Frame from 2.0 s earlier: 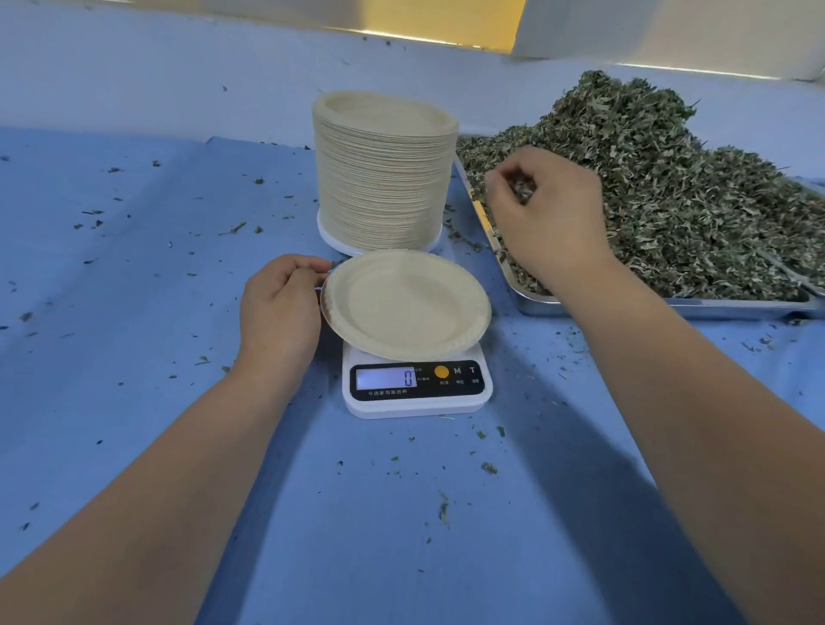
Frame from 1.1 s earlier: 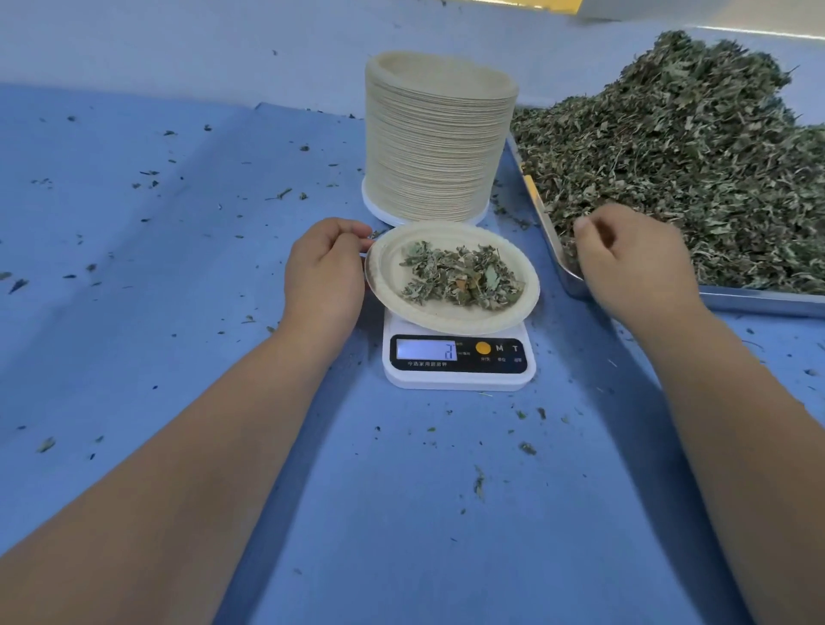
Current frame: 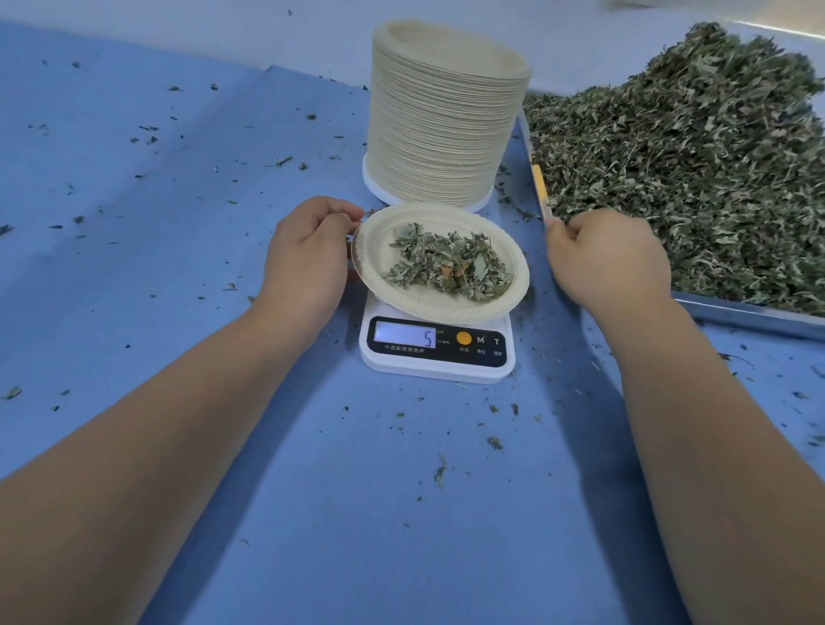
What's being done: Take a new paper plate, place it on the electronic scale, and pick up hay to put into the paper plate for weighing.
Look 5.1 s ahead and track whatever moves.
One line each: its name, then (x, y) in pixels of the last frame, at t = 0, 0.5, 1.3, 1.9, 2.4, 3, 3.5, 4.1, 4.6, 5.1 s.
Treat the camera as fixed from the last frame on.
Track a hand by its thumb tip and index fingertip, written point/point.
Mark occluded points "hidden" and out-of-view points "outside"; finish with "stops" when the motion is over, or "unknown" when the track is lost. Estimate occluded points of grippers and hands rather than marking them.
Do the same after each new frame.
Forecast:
left hand: (335, 224)/(363, 220) (342, 227)/(367, 222) (347, 229)/(374, 222) (346, 223)/(367, 213) (409, 205)/(419, 160) (369, 194)/(388, 177) (350, 197)/(377, 213) stops
right hand: (558, 214)/(584, 263) (410, 155)/(439, 192) (547, 225)/(573, 255) (549, 231)/(572, 266) (551, 232)/(576, 273) (551, 232)/(576, 271) (520, 223)/(558, 244) (549, 214)/(585, 256) (544, 220)/(579, 259) (553, 216)/(568, 230)

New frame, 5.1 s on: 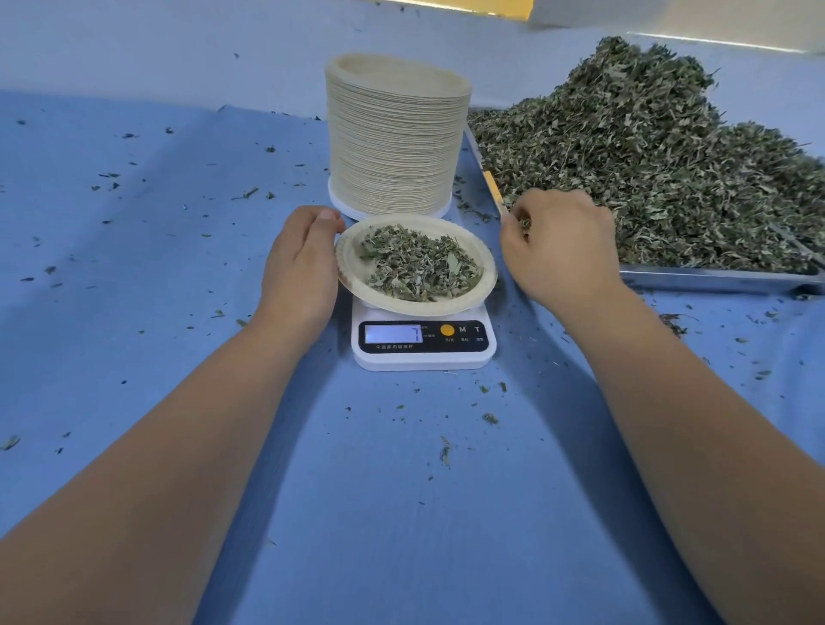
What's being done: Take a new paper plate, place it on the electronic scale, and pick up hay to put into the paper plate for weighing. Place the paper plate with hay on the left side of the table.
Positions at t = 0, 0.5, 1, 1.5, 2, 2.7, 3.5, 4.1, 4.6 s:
beige paper plate: (416, 264) (384, 261) (94, 290) outside outside outside outside outside hidden
handful of dried green hay: (418, 263) (383, 260) (82, 290) outside outside outside outside outside hidden
left hand: (325, 216)/(348, 225) (315, 221)/(335, 215) outside/(8, 235) outside unknown
right hand: (509, 211)/(524, 223) (443, 259)/(452, 268) (130, 350)/(166, 313) outside outside outside outside outside (430, 276)/(407, 246)

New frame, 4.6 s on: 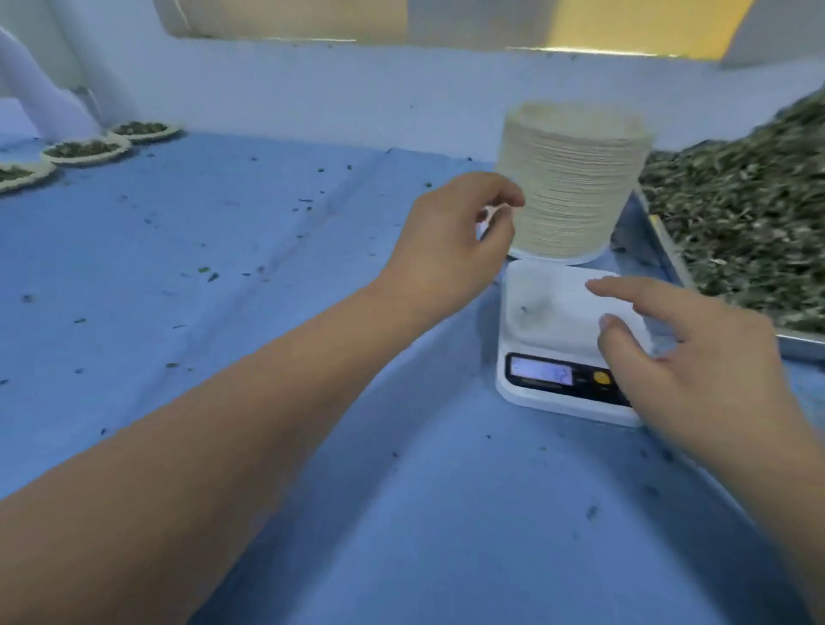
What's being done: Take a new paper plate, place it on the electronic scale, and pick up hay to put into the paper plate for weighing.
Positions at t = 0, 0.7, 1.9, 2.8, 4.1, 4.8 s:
beige paper plate: hidden (605, 119) (609, 90) (581, 286) (576, 298) (576, 298)
left hand: (488, 218)/(510, 209) (571, 134)/(573, 147) (544, 124)/(568, 111) (503, 269)/(523, 246) (496, 253)/(507, 234) (500, 249)/(506, 230)
right hand: (598, 317)/(581, 284) (664, 297)/(643, 279) (638, 308)/(619, 287) (652, 313)/(651, 293) (688, 290)/(677, 271) (677, 255)/(717, 303)

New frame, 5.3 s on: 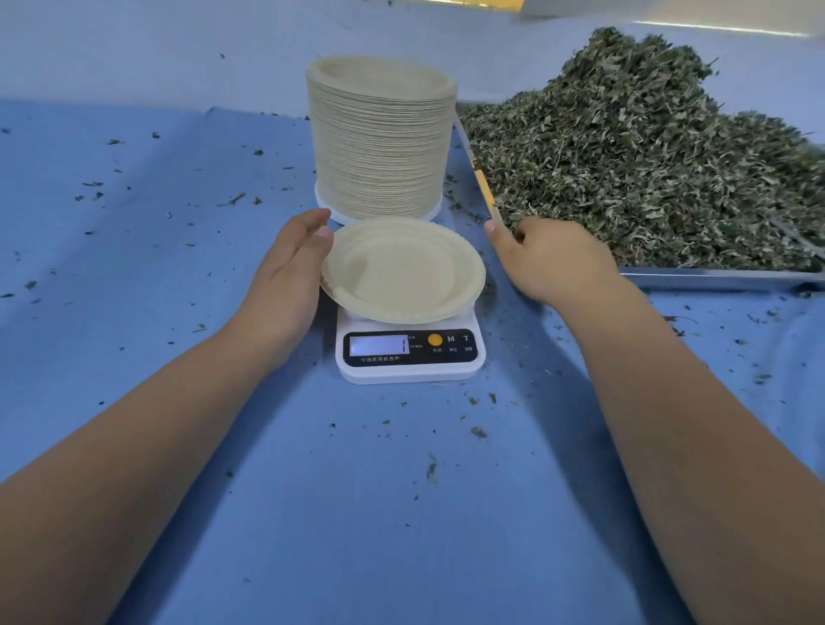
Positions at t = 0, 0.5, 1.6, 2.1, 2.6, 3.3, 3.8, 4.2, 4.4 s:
left hand: (324, 228)/(337, 204) (476, 374)/(453, 369) (303, 220)/(329, 172) (323, 219)/(346, 215) (327, 229)/(339, 234) (325, 230)/(345, 213) (318, 231)/(333, 208) stops
right hand: (492, 224)/(525, 253) (503, 256)/(525, 260) (475, 243)/(511, 219) (484, 234)/(530, 275) (526, 192)/(553, 238) (417, 163)/(414, 199) (464, 195)/(498, 198) (473, 200)/(504, 223) (518, 230)/(503, 217)

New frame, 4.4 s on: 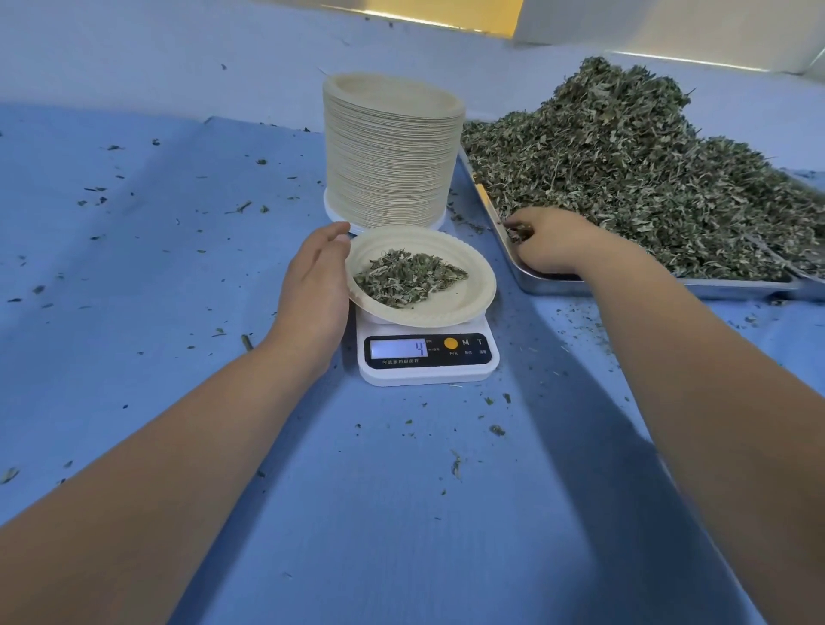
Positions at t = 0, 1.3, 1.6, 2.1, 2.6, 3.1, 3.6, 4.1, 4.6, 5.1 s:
left hand: (334, 241)/(351, 219) (338, 244)/(350, 224) (339, 245)/(353, 227) (343, 246)/(358, 232) (339, 245)/(356, 230) (340, 246)/(357, 234) (343, 246)/(361, 234) (343, 248)/(361, 235) (342, 246)/(361, 234) (356, 238)/(346, 229)
right hand: (520, 241)/(504, 229) (465, 232)/(398, 219) (515, 238)/(511, 229) (510, 238)/(537, 275) (531, 206)/(543, 241) (411, 239)/(428, 262) (514, 233)/(514, 263) (508, 234)/(507, 259) (509, 234)/(510, 249) (490, 253)/(478, 245)

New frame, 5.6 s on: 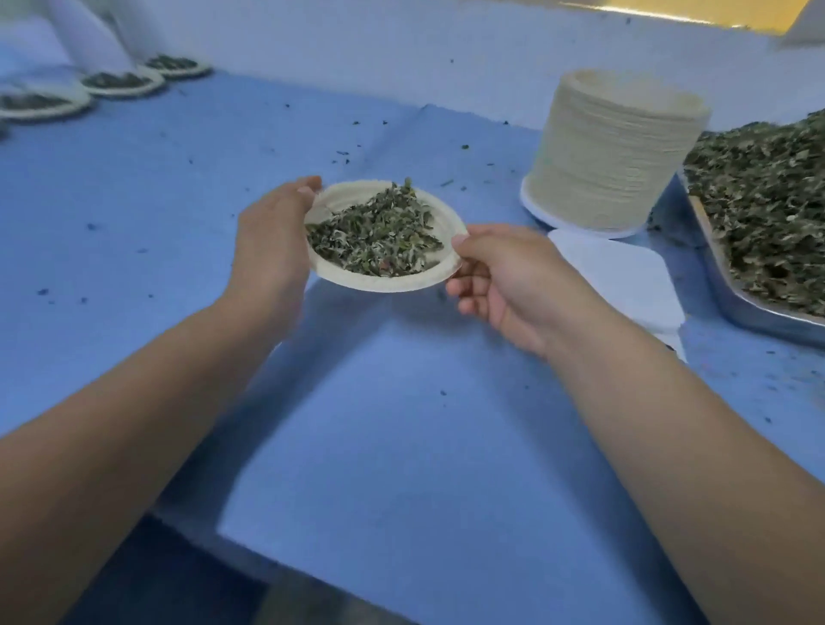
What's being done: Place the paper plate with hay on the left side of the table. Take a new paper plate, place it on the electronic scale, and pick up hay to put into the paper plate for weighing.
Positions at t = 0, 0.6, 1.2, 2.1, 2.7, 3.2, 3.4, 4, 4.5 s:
beige paper plate: (384, 236) (5, 288) outside outside outside outside outside outside hidden
handful of dried green hay: (375, 235) outside outside outside outside outside outside outside hidden
left hand: (308, 196)/(330, 183) outside outside outside outside outside outside outside (446, 223)/(482, 195)
right hand: (451, 245)/(441, 244) (76, 288)/(63, 288) outside outside outside outside outside outside (458, 200)/(462, 172)

